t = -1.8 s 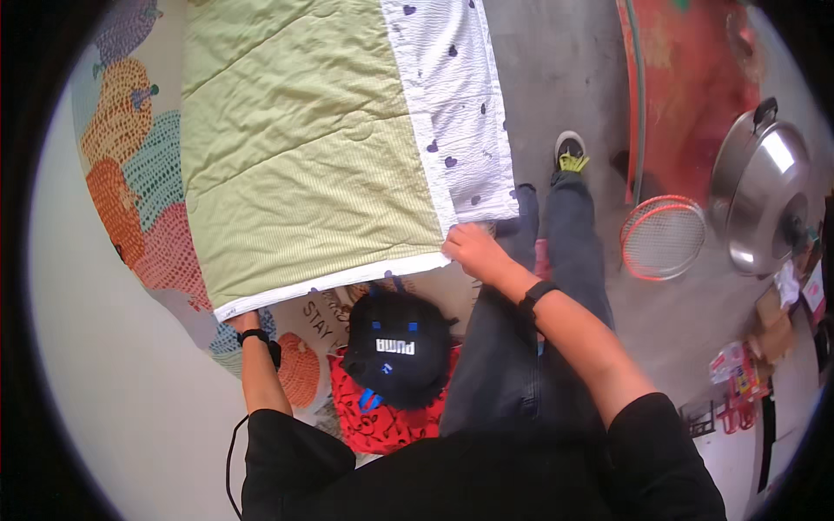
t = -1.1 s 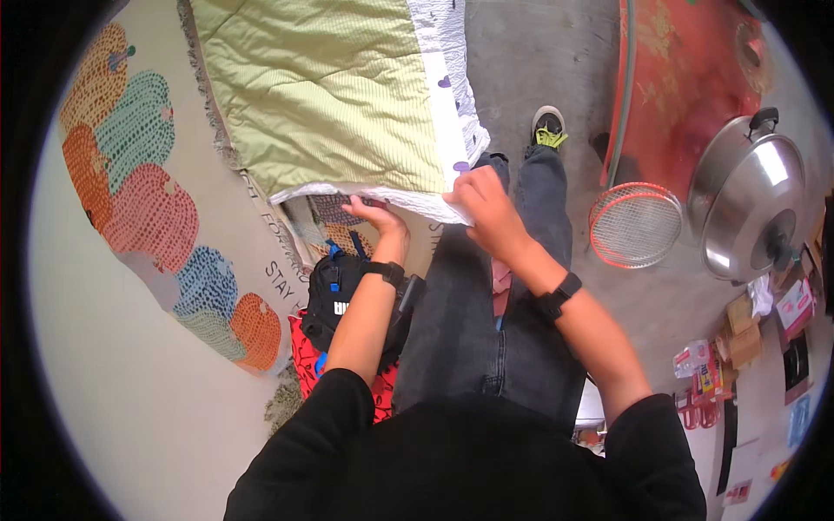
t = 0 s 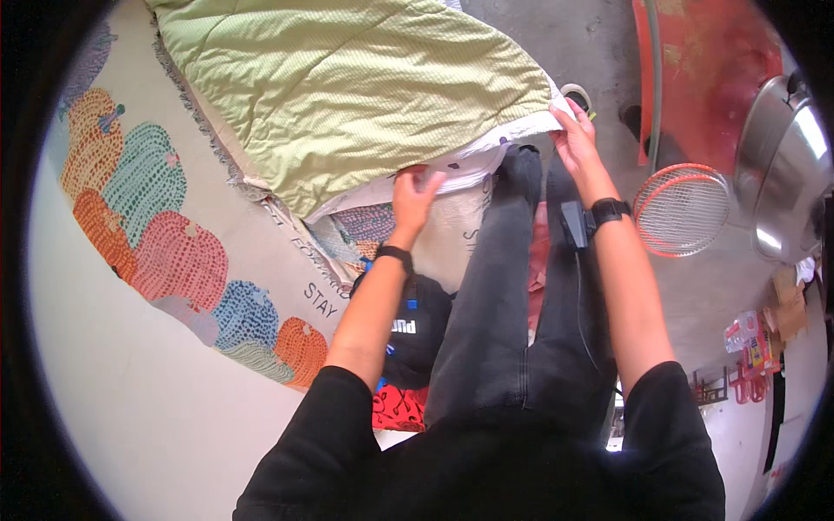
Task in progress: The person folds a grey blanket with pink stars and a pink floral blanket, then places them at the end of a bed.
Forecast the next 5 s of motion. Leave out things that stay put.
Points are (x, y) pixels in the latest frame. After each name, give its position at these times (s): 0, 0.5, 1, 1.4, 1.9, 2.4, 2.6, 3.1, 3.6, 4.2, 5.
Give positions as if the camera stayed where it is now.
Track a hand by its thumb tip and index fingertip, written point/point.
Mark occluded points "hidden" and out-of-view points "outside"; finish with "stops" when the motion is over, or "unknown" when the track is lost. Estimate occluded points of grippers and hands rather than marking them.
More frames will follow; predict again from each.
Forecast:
light green quilt with white heart-print side: (358, 85) (372, 98) (363, 100) (351, 96) (351, 68) (167, 150) (131, 215) (154, 355) (201, 323) (279, 140) (337, 87)
left hand: (435, 180)/(421, 172) (309, 203)/(318, 193) (311, 231)/(321, 226) (302, 228)/(315, 219) (285, 208)/(291, 203) (214, 314)/(227, 308) (205, 314)/(213, 306) (193, 362)/(195, 357) (248, 332)/(252, 328) (330, 242)/(321, 241) (463, 218)/(483, 210)
right hand: (554, 109)/(559, 102) (569, 127)/(564, 127) (543, 126)/(543, 131) (502, 117)/(496, 121) (575, 131)/(574, 125) (607, 275)/(625, 241) (606, 344)/(620, 301) (433, 452)/(430, 433) (426, 454)/(424, 440) (454, 318)/(450, 312) outside

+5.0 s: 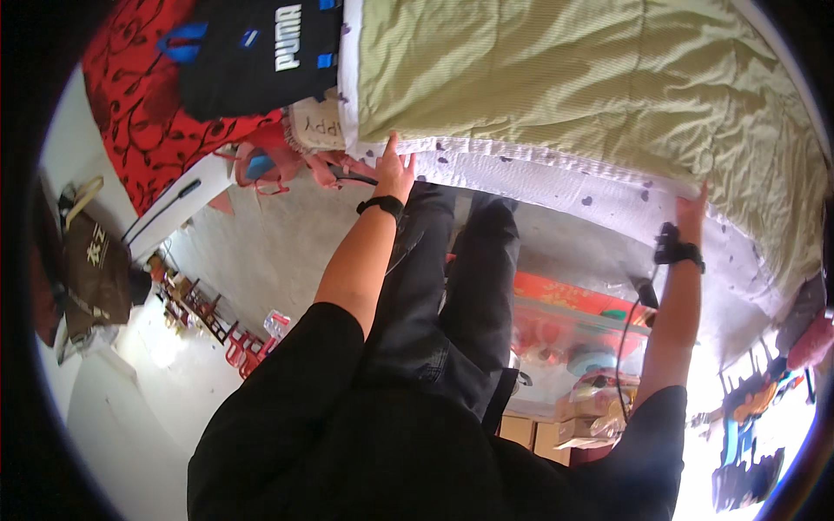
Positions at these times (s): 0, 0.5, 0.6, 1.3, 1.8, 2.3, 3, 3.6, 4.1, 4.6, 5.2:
light green quilt with white heart-print side: (586, 91) (595, 112) (616, 115) (581, 123) (572, 105) (572, 102) (575, 109) (604, 95) (779, 205) stops
left hand: (394, 135)/(393, 145) (377, 163)/(376, 161) (390, 161)/(390, 160) (373, 172)/(375, 172) (368, 155)/(363, 151) (357, 156)/(355, 155) (347, 146)/(350, 147) (392, 109)/(360, 118) (623, 234)/(622, 221) (680, 230)/(674, 219) (775, 302)/(772, 294)
right hand: (688, 187)/(693, 182) (681, 265)/(682, 266) (682, 272)/(678, 269) (668, 260)/(662, 255) (653, 234)/(640, 228) (615, 235)/(603, 230) (604, 219)/(599, 211) (591, 222)/(585, 221) (578, 306)/(574, 300) (672, 350)/(671, 343) (759, 343)/(756, 339)

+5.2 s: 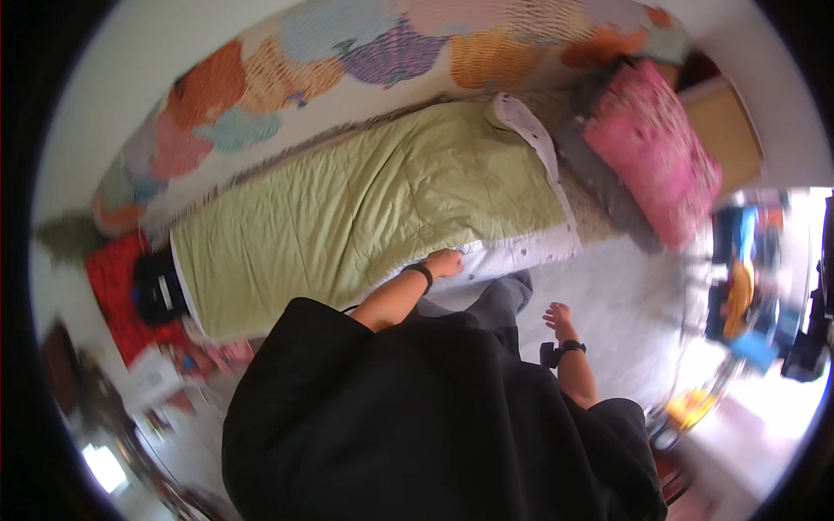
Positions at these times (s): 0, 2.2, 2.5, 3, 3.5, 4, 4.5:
light green quilt with white heart-print side: (384, 208) (477, 218) (485, 210) (477, 218) (501, 216) (473, 225) (470, 239)
left hand: (459, 266)/(456, 263) (450, 288)/(456, 280) (449, 288)/(458, 291) (471, 284)/(477, 282) (527, 265)/(525, 269) (567, 253)/(562, 260) (548, 234)/(539, 242)
right hand: (550, 303)/(548, 302) (531, 109)/(530, 115) (552, 99)/(548, 99) (570, 98)/(563, 92) (566, 91)/(558, 88) (563, 91)/(547, 87) (557, 143)/(530, 131)

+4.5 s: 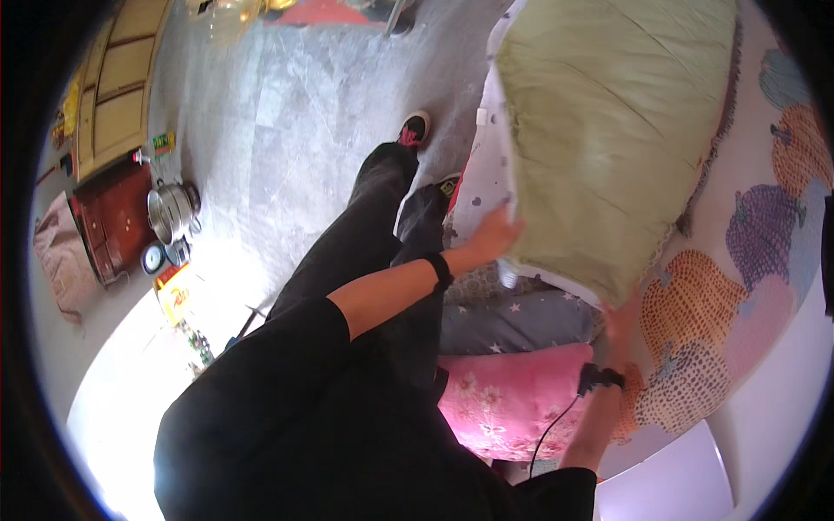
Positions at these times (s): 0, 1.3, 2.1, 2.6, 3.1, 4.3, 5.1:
light green quilt with white heart-print side: (599, 124) (597, 138) (583, 156) (596, 165) (643, 143) (645, 116) (828, 269)
left hand: (528, 223)/(519, 203) (480, 225)/(468, 226) (459, 222)/(452, 232) (447, 207)/(436, 219) (365, 261)/(345, 261) (341, 203)/(338, 198) (696, 426)/(713, 407)
right hand: (602, 310)/(634, 292) (617, 291)/(618, 283) (635, 270)/(639, 266) (667, 310)/(673, 309) (654, 400)/(660, 390) (652, 415)/(667, 400) (680, 424)/(711, 404)

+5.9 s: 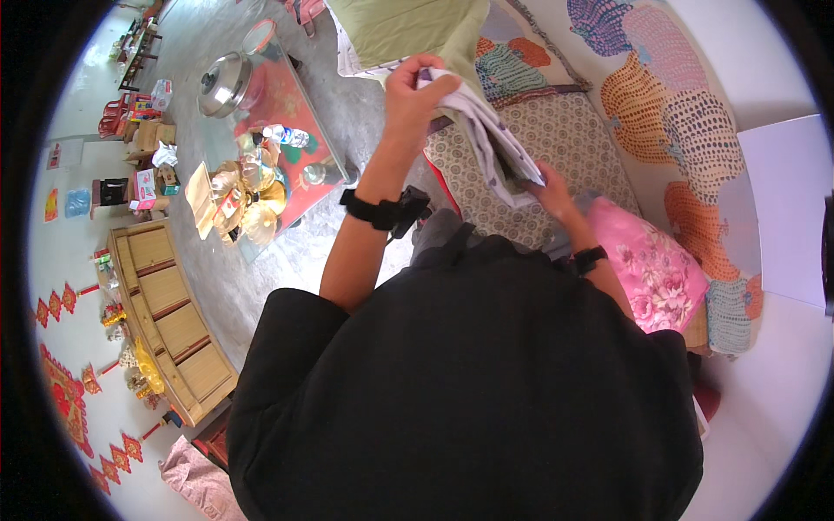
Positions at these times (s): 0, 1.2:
light green quilt with white heart-print side: (437, 46) (475, 89)
left hand: (455, 83)/(446, 70) (518, 227)/(514, 223)
right hand: (526, 184)/(529, 172) (643, 146)/(633, 134)

